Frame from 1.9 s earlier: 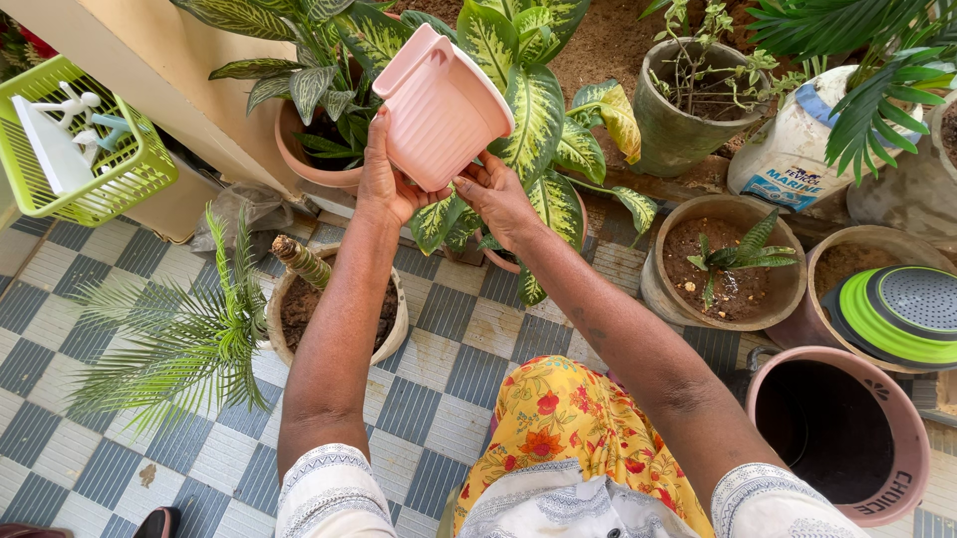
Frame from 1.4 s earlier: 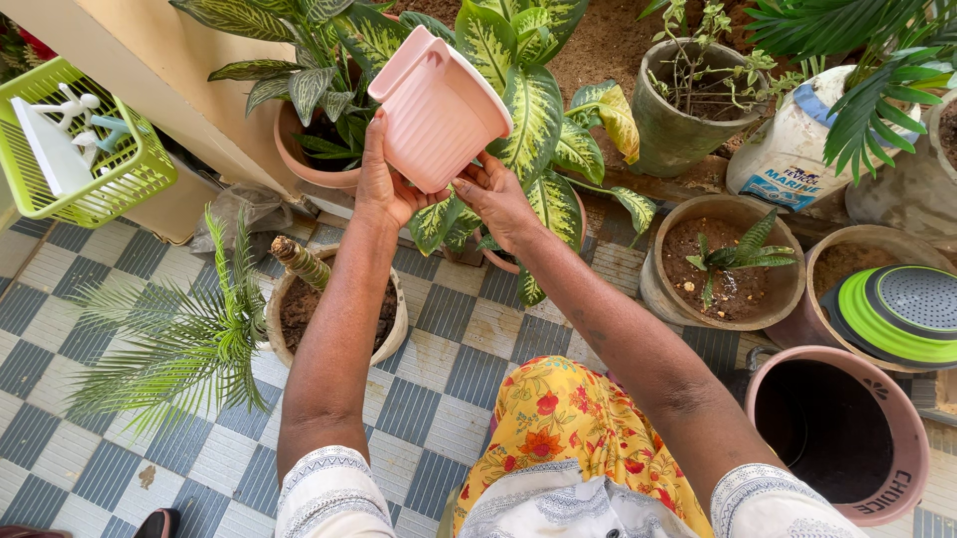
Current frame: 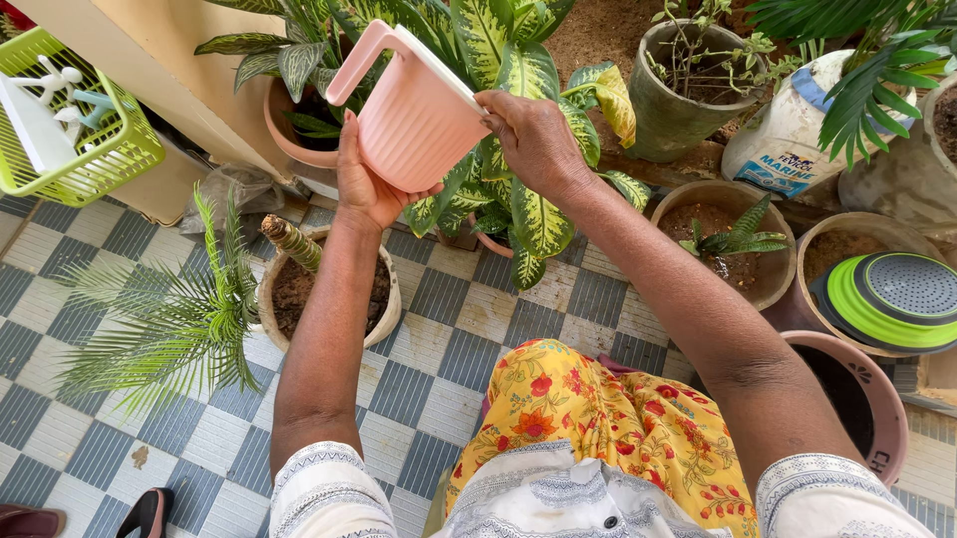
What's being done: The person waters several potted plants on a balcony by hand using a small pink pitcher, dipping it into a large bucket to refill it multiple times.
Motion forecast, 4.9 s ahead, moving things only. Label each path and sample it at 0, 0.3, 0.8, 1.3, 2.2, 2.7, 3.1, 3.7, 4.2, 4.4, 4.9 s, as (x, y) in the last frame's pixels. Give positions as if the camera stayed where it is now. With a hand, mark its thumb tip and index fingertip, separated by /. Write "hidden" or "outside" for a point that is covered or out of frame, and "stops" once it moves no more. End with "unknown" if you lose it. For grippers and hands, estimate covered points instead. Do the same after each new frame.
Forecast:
small pink pitcher with white rim: (417, 111) (412, 108) (411, 102) (416, 98) (417, 94) (418, 106) (431, 125) (536, 183) (660, 249) (721, 279) (873, 374)
left hand: (344, 116)/(404, 117) (340, 115)/(392, 113) (340, 110)/(381, 107) (352, 102)/(372, 101) (355, 105)/(379, 95) (355, 123)/(392, 105) (373, 155)/(405, 128) (441, 181)/(469, 158) (585, 221)/(598, 220) (666, 251)/(660, 262) (836, 350)/(810, 352)
right hand: (485, 116)/(478, 96) (481, 112)/(476, 99) (479, 107)/(474, 95) (489, 106)/(481, 94) (493, 102)/(485, 86) (488, 105)/(483, 87) (487, 142)/(486, 109) (581, 209)/(579, 189) (704, 286)/(705, 263) (761, 319)/(764, 298) (910, 426)/(915, 410)

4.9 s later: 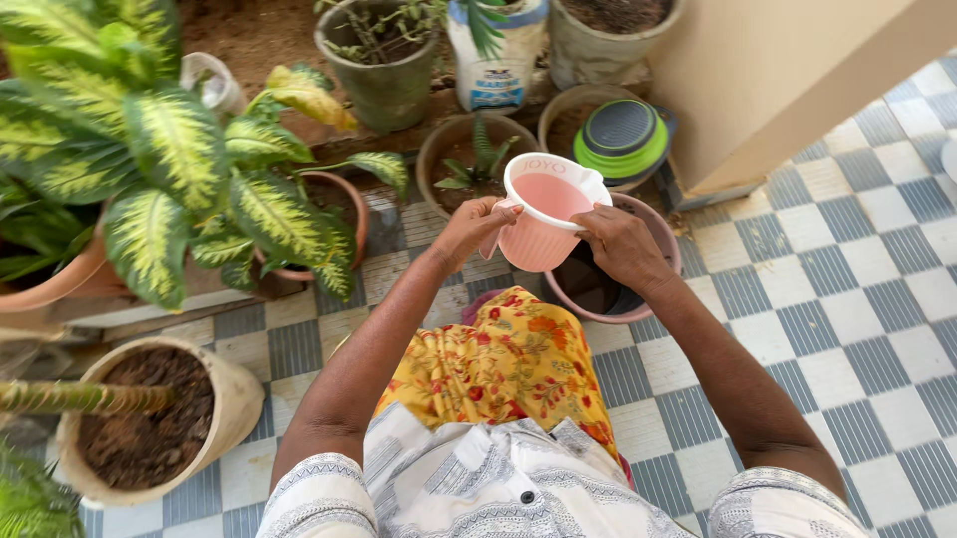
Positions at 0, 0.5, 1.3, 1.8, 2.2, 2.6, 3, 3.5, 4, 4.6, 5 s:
small pink pitcher with white rim: (547, 209) (624, 229) (630, 250) (613, 251) (603, 257) (592, 269) stops
left hand: (518, 207)/(516, 217) (602, 230)/(604, 228) (605, 257)/(598, 259) (589, 257)/(581, 252) (583, 258)/(577, 255) (581, 266)/(578, 253) (581, 275)/(585, 256) (581, 276)/(583, 257) (581, 276)/(582, 258) (582, 276)/(580, 260) (583, 275)/(571, 250)
right hand: (581, 233)/(576, 219) (648, 253)/(650, 246) (645, 272)/(646, 266) (625, 273)/(622, 272) (615, 279)/(612, 279) (607, 289)/(600, 286) stops

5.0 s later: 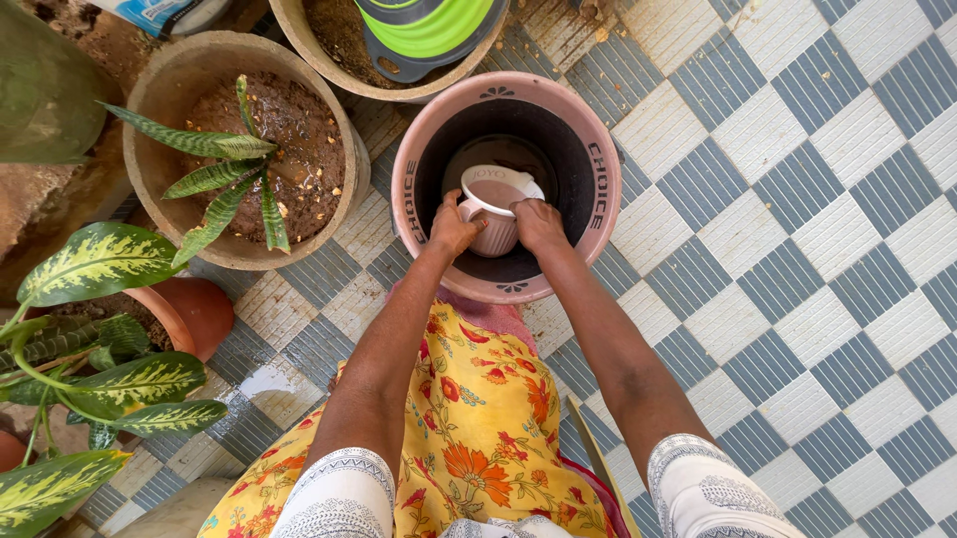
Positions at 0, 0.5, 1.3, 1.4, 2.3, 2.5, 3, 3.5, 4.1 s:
small pink pitcher with white rim: (496, 209) (503, 196) (509, 223) (502, 234) outside (8, 529) outside hidden hidden
left hand: (486, 224)/(455, 189) (489, 224)/(468, 208) (473, 291)/(446, 270) (461, 314)/(432, 289) outside outside outside unknown
right hand: (523, 215)/(512, 213) (535, 227)/(530, 226) (582, 215)/(584, 211) (581, 222)/(580, 214) outside/(351, 417) (175, 498)/(239, 389) outside/(77, 213) unknown

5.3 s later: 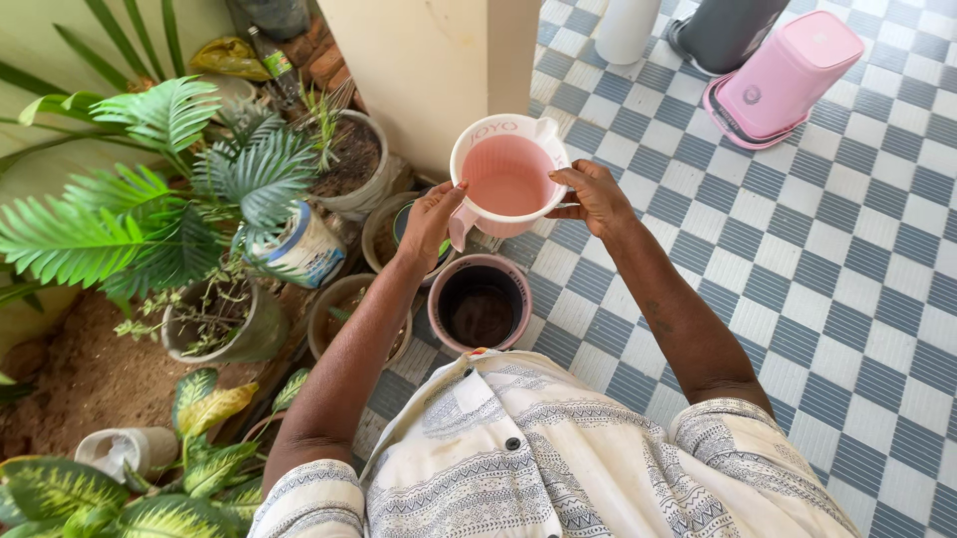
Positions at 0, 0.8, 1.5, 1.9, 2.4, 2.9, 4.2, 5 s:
small pink pitcher with white rim: (507, 173) (634, 124) (678, 119) (658, 124) (656, 130) (702, 108) (794, 59) outside
left hand: (461, 187)/(467, 187) (593, 128)/(597, 130) (632, 115)/(632, 119) (612, 120)/(611, 127) (613, 124)/(614, 135) (657, 106)/(654, 114) (742, 68)/(740, 78) outside
right hand: (554, 171)/(554, 176) (685, 122)/(679, 127) (732, 133)/(737, 129) (702, 141)/(720, 132) (684, 150)/(722, 140) (735, 129)/(764, 118) (833, 79)/(852, 65) outside

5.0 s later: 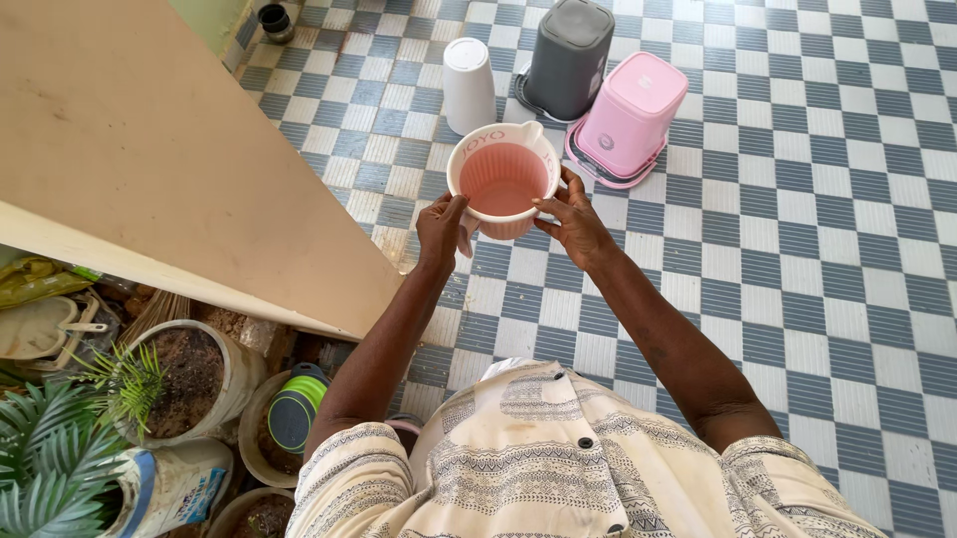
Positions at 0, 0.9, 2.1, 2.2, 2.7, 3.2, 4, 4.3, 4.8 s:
small pink pitcher with white rim: (502, 179) (483, 95) (438, 28) (427, 21) outside outside outside outside outside
left hand: (462, 198)/(471, 201) (450, 124)/(458, 127) (414, 61)/(424, 69) (403, 53)/(412, 57) (356, 19)/(367, 28) (316, 1)/(327, 9) outside outside outside
right hand: (535, 201)/(556, 165) (518, 100)/(526, 76) (475, 27)/(473, 8) (462, 17)/(460, 0) outside outside outside outside outside

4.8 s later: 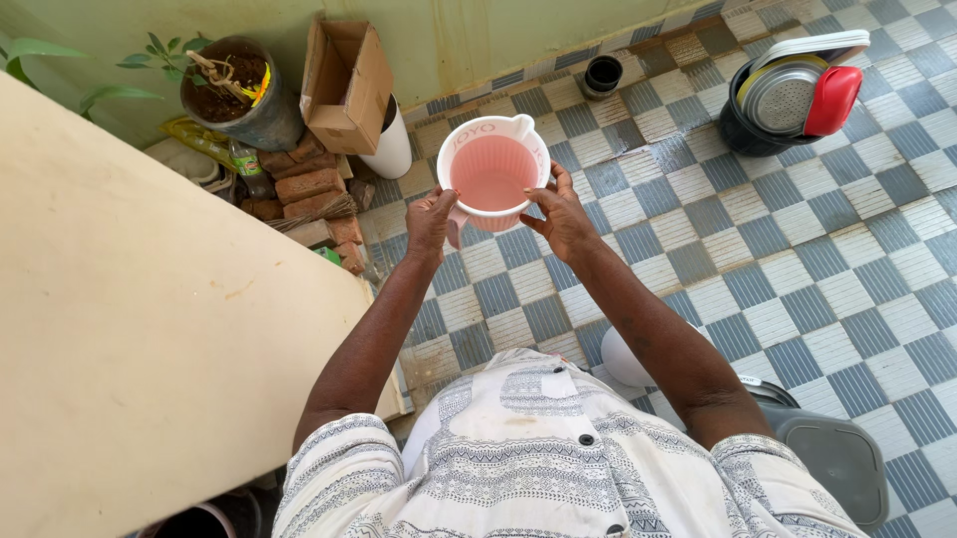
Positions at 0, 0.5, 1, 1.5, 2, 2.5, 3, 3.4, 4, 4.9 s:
small pink pitcher with white rim: (493, 172) (470, 117) (452, 69) (427, 52) (363, 35) (288, 23) (235, 34) (182, 45) (123, 35) (95, 39)
left hand: (454, 194)/(462, 200) (434, 140)/(443, 146) (422, 98)/(430, 105) (404, 83)/(412, 87) (345, 70)/(356, 76) (272, 58)/(283, 61) (225, 73)/(239, 78) (180, 86)/(193, 88) (130, 74)/(146, 78) (110, 74)/(124, 79)
right hand: (529, 191)/(551, 161) (505, 132)/(523, 105) (489, 72)/(497, 50) (465, 45)/(464, 27) (399, 22)/(398, 7) (320, 4)/outside (263, 13)/(258, 1) (207, 15)/(199, 8) (147, 2)/(136, 0) (114, 1)/(101, 7)

